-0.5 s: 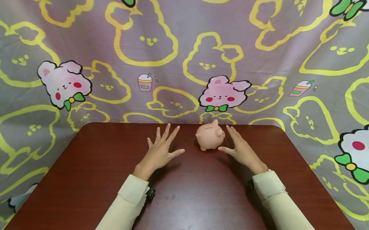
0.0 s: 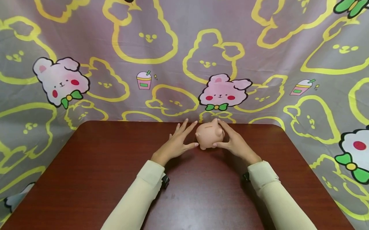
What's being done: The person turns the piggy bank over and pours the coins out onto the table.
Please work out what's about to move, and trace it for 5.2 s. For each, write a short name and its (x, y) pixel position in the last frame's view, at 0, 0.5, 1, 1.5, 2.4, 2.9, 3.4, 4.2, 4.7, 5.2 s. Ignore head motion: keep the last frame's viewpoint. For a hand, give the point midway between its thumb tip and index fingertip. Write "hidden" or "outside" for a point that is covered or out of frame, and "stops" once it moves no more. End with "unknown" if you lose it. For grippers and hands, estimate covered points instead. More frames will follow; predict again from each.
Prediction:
pink piggy bank: (209, 135) (209, 135) (209, 136) (209, 137) (205, 141) (202, 139) (201, 141) stops
round black plug: hidden hidden hidden hidden hidden hidden (200, 153) (204, 147) (207, 145) (204, 142)
left hand: (197, 133) (204, 132) (206, 133) (208, 134) (207, 142) (202, 137) (200, 135) (203, 144) (203, 145) (201, 143)
right hand: (215, 132) (213, 131) (212, 134) (212, 132) (210, 133) (206, 141) (204, 143) (209, 134) (211, 132) (207, 138)

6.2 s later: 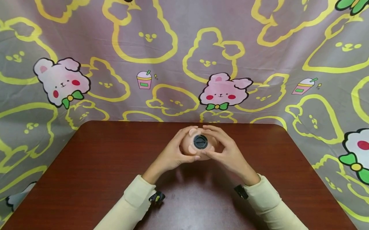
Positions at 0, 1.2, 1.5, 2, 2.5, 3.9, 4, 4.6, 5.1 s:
round black plug: (200, 142) (204, 146) (204, 146) (204, 146) (204, 147) (205, 148) (205, 148) (224, 141) (245, 139)
left hand: (199, 143) (203, 147) stops
right hand: (201, 142) (202, 146) (202, 147) (202, 149) (204, 149) (205, 149) (206, 149) (224, 142) (245, 139)

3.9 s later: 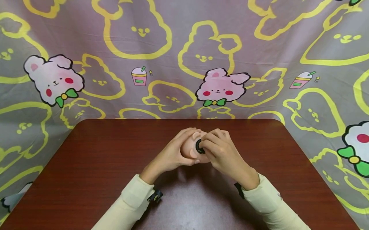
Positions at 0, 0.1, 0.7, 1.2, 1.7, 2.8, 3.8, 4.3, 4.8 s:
round black plug: (201, 146) (201, 146) (220, 138) (242, 135) (249, 140) (251, 146) stops
right hand: (202, 147) (203, 146) (221, 139) (242, 135) (249, 139) (254, 146) (222, 134) (208, 133) (205, 133)

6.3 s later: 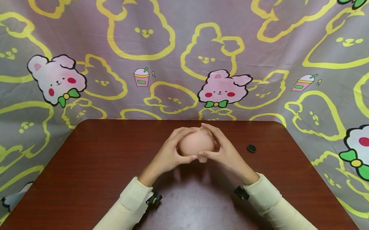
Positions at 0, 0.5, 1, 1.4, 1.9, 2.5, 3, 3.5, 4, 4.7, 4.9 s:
left hand: (197, 144) (197, 149) (195, 142) (194, 141) (195, 143) (195, 146) (193, 144) (193, 143) (192, 138) (191, 139) (191, 141)

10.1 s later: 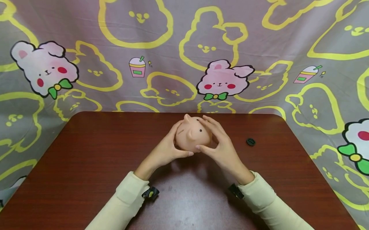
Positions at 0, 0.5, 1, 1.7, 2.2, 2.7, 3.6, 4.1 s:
left hand: (189, 136) (188, 134) (190, 129) (194, 132) (191, 128) (190, 130) stops
right hand: (197, 134) (201, 129) (204, 130) (201, 137) (201, 132) (202, 130) (199, 134) (203, 128)

